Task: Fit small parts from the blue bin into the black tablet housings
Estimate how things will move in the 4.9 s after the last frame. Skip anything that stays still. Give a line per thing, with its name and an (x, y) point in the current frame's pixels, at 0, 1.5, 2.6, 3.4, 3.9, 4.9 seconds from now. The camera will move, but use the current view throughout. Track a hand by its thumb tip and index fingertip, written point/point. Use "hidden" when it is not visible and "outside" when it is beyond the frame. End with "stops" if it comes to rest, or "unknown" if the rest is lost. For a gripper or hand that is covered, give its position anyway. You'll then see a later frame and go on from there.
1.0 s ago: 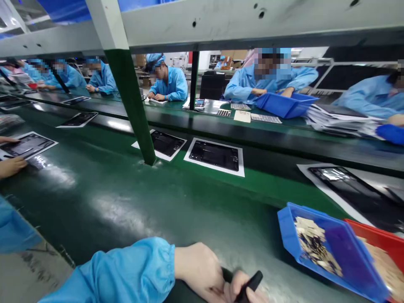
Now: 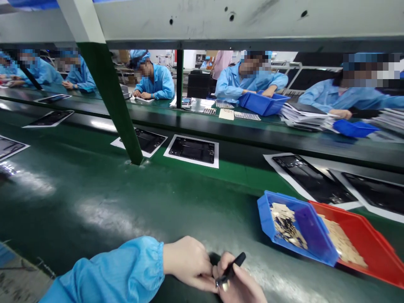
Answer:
black tweezers: (231, 269) (231, 273) outside outside hidden (223, 235)
black tablet housing on white sheet: (309, 178) (309, 178) (310, 184) (240, 194) outside (196, 265)
small black flex cable part: (224, 286) (223, 290) hidden outside hidden (195, 232)
left hand: (217, 295)/(202, 276) (217, 295)/(205, 280) (264, 171)/(261, 175) (193, 179)/(196, 176) outside (179, 234)/(178, 239)
right hand: (233, 260)/(225, 270) (235, 265)/(227, 271) outside outside unknown

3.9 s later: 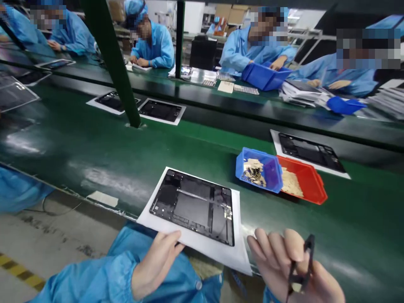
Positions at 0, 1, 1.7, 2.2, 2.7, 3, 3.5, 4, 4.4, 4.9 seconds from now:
black tweezers: (303, 268) (207, 170) (198, 175) (197, 174) (197, 175) (196, 175) (201, 175) (201, 177) (205, 175) (186, 184)
black tablet housing on white sheet: (194, 206) (178, 155) (176, 145) (178, 147) (180, 151) (181, 154) (178, 157) (178, 159) (180, 163) (175, 164)
small black flex cable part: (296, 286) (187, 174) (177, 178) (177, 178) (177, 179) (178, 180) (181, 181) stops
left hand: (181, 229)/(180, 225) (174, 173)/(174, 177) (167, 174)/(169, 175) (167, 174)/(169, 175) (167, 175)/(169, 175) (167, 177)/(172, 175) (167, 179)/(177, 176) (167, 179)/(177, 178) (168, 180)/(182, 178) (166, 178)/(176, 176)
right hand: (314, 257)/(297, 266) (200, 166)/(198, 168) (185, 172)/(185, 177) (185, 172)/(185, 176) (184, 173)/(185, 176) (184, 173)/(184, 176) (188, 173)/(188, 178) (189, 174)/(189, 178) (193, 172)/(192, 176) (183, 181)/(185, 183)

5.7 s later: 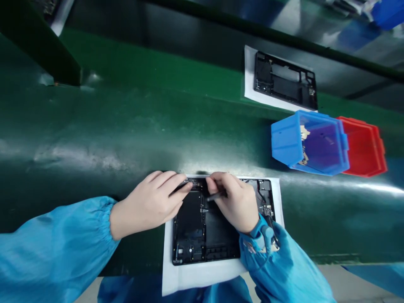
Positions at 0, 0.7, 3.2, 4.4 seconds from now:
black tweezers: (216, 196) (209, 222) hidden (377, 166)
black tablet housing on white sheet: (221, 221) (228, 228) outside outside
left hand: (180, 197)/(191, 185) (182, 199)/(192, 185) (191, 65)/(189, 45) (248, 177)/(255, 173)
right hand: (208, 182)/(207, 184) (199, 198)/(199, 193) unknown

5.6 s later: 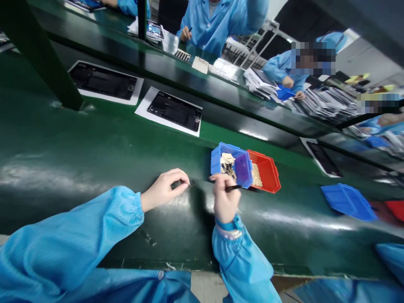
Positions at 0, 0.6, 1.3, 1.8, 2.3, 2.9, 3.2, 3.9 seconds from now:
black tweezers: (232, 188) (274, 186) (208, 195) (235, 202) (247, 210) (217, 202) (225, 201) (214, 199)
small black flex cable part: (192, 183) (191, 188) (190, 189) (216, 210) (212, 218) (208, 229) (183, 196) (186, 196)
small beige backing paper: hidden hidden (188, 191) (189, 168) hidden hidden hidden hidden
left hand: (186, 184)/(187, 187) (186, 186)/(189, 185) (186, 186)/(189, 186) (184, 165)/(186, 168) (267, 162)/(266, 162) (215, 223)/(204, 228) (179, 188)/(178, 200) (182, 191)/(176, 200)
right hand: (222, 176)/(214, 176) (258, 177)/(253, 170) (193, 188)/(189, 189) (216, 202)/(210, 185) (256, 234)/(218, 211) (206, 224)/(197, 173) (238, 187)/(218, 186) (204, 196)/(202, 191)

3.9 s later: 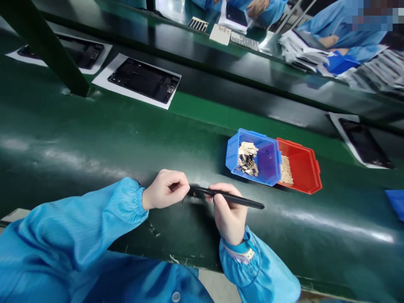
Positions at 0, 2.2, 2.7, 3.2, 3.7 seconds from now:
black tweezers: (227, 197) (252, 180) (248, 173) (249, 179) (207, 196)
small black flex cable part: (193, 191) (220, 168) (217, 163) (229, 181) (192, 205)
right hand: (214, 193)/(212, 187) (239, 172)/(234, 165) (235, 169)/(232, 161) (253, 177)/(242, 171) (212, 193)/(202, 196)

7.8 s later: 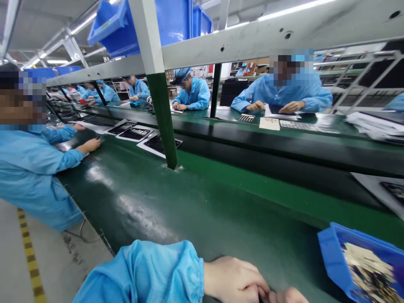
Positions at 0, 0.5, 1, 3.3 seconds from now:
left hand: (257, 292)/(269, 296) (258, 288)/(269, 292) (256, 294)/outside unknown

